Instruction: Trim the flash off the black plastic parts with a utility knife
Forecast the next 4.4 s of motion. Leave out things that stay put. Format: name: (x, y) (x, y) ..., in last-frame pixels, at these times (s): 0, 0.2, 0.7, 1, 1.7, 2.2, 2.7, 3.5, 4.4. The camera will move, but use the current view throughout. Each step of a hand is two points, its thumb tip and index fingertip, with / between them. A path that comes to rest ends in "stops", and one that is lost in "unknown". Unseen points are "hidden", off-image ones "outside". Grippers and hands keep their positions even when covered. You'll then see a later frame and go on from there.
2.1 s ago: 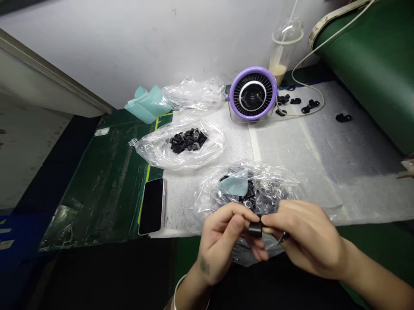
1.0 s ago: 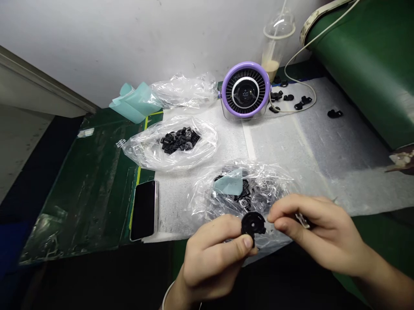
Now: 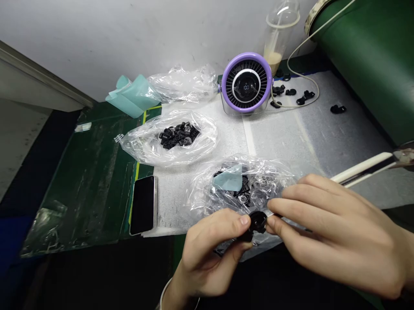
white and black utility knife: (336, 183) (336, 184) (338, 184) (334, 184) (338, 180) (336, 187) (336, 187) (336, 196) (297, 207)
round black plastic part: (256, 224) (257, 224) (258, 224) (260, 226) (215, 189) hidden hidden hidden hidden
round black plastic part: hidden hidden hidden hidden hidden hidden hidden (245, 191) (265, 212)
left hand: (248, 246)/(254, 226) (250, 243)/(255, 226) (251, 245)/(257, 227) (253, 244)/(260, 228) (209, 199)/(198, 179) (246, 195)/(255, 187) (211, 185)/(216, 202) (242, 197)/(245, 188) (258, 220)/(263, 211)
right hand: (277, 227)/(282, 240) (278, 231)/(282, 243) (279, 241)/(284, 247) (281, 231)/(288, 246) (289, 209)/(283, 210) (295, 201)/(277, 198) (297, 201)/(280, 197) (298, 203)/(282, 198) (273, 221)/(283, 208)

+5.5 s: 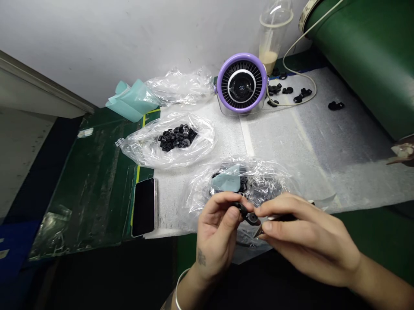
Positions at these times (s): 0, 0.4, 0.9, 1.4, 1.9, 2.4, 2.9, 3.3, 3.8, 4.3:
white and black utility knife: (285, 219) (300, 210) (305, 204) (304, 206) (324, 193) (331, 194) (334, 195) (336, 193) (337, 191) (303, 207)
round black plastic part: (248, 215) (237, 220) (244, 225) (245, 219) (254, 222) (254, 215) (253, 214) (256, 216) (260, 219) (259, 221)
left hand: (239, 211)/(240, 200) (229, 211)/(233, 203) (257, 259)/(248, 205) (251, 230)/(248, 200) (252, 220)/(250, 213) (244, 220)/(254, 204) (244, 225)/(253, 210) (245, 224)/(257, 208) (247, 226)/(262, 211) (244, 229)/(258, 212)
right hand: (271, 228)/(265, 235) (276, 217)/(267, 214) (269, 225)/(270, 223) (273, 223)/(274, 229) (272, 219)/(278, 235) (266, 232)/(275, 236) (267, 234)/(277, 241) (271, 237)/(284, 247) (274, 240)/(290, 251) (275, 230)/(274, 235)

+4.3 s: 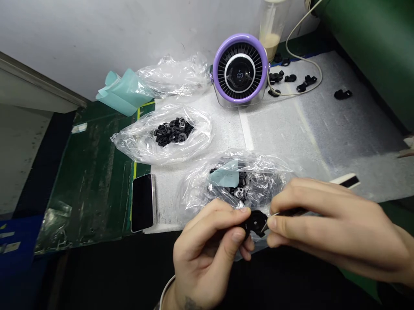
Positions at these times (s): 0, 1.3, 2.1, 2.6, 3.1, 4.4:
white and black utility knife: (305, 207) (331, 202) (294, 211) (283, 204) (294, 192) (302, 201)
round black plastic part: (256, 223) (243, 221) (256, 228) (250, 217) (194, 189) hidden
left hand: (240, 230)/(255, 213) (228, 218)/(243, 217) (237, 224)/(253, 221) (251, 221)/(250, 209) (198, 188)/(189, 184) (241, 176)/(245, 172)
right hand: (273, 232)/(272, 237) (300, 241)/(266, 227) (259, 220)/(264, 229) (252, 198)/(260, 213) (262, 176)/(269, 193) (277, 197)/(271, 199)

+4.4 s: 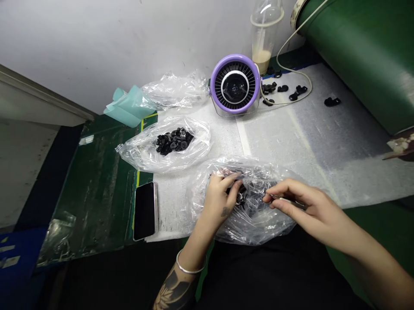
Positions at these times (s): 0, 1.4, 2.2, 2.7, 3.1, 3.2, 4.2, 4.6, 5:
white and black utility knife: (294, 203) (283, 219) (277, 215) (275, 211) (275, 207) (273, 204) (270, 209) (270, 211) (271, 214)
round black plastic part: (237, 183) (255, 221) (246, 222) (239, 219) (237, 221) (237, 222) (243, 224) (243, 223) (244, 230)
left hand: (239, 181)/(243, 178) (242, 232)/(247, 226) (243, 225)/(241, 217) (236, 227)/(239, 226) (236, 226)/(240, 226) (235, 226)/(239, 225) (237, 236)/(235, 209) (237, 229)/(236, 211) (229, 240)/(239, 220)
right hand: (272, 200)/(266, 202) (253, 243)/(259, 229) (251, 233)/(249, 227) (250, 225)/(246, 219) (256, 220)/(247, 211) (259, 215)/(244, 206) (247, 222)/(262, 232) (249, 223)/(264, 235) (249, 231)/(262, 239)

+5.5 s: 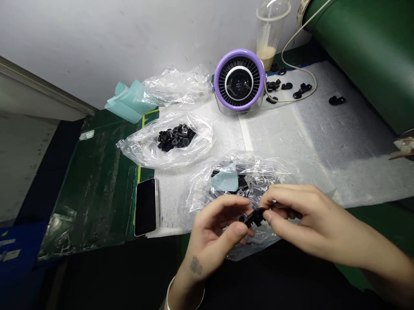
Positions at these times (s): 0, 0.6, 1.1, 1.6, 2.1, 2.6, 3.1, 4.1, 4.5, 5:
white and black utility knife: (281, 207) (308, 207) (324, 203) (328, 201) (326, 201) (337, 195) (306, 207) (304, 211) (329, 201) (321, 184)
round black plastic part: (254, 218) (246, 220) (247, 220) (246, 212) (246, 213) (248, 216) (252, 222) (239, 225) (241, 219) (252, 234)
left hand: (248, 227)/(255, 210) (232, 225)/(234, 214) (237, 227)/(238, 218) (237, 223)/(235, 214) (236, 223)/(236, 215) (237, 225)/(240, 215) (236, 233)/(241, 219) (234, 228)/(238, 220) (229, 226)/(242, 217) (232, 230)/(249, 225)
right hand: (265, 212)/(264, 225) (295, 228)/(267, 220) (265, 223)/(264, 230) (269, 216)/(261, 228) (268, 221)/(267, 232) (269, 233)/(272, 237) (271, 228)/(275, 241) (287, 222)/(266, 222) (283, 229)/(262, 225) (282, 203)/(260, 203)

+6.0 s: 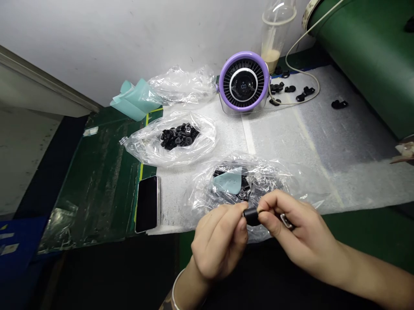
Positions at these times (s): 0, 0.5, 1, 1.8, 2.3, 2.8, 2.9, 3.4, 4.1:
white and black utility knife: (287, 221) (289, 229) (290, 227) (297, 214) (297, 214) (306, 223) (305, 229) (296, 213) (293, 248)
round black plastic part: (253, 215) (252, 221) (252, 219) (255, 214) (252, 219) (254, 221) (255, 226) (247, 227) (253, 221)
left hand: (242, 222)/(250, 205) (241, 226)/(254, 215) (238, 229)/(248, 216) (255, 239)/(249, 220) (254, 242)/(239, 207) (251, 230)/(252, 214) (245, 226)/(253, 219) (241, 229)/(250, 217) (262, 223)/(267, 224)
right hand: (259, 212)/(262, 223) (265, 221)/(259, 219) (264, 220)/(257, 220) (267, 212)/(274, 223) (262, 210)/(262, 221) (271, 218)/(264, 220) (272, 224)/(262, 225) (285, 218)/(280, 216) (272, 227)/(252, 229)

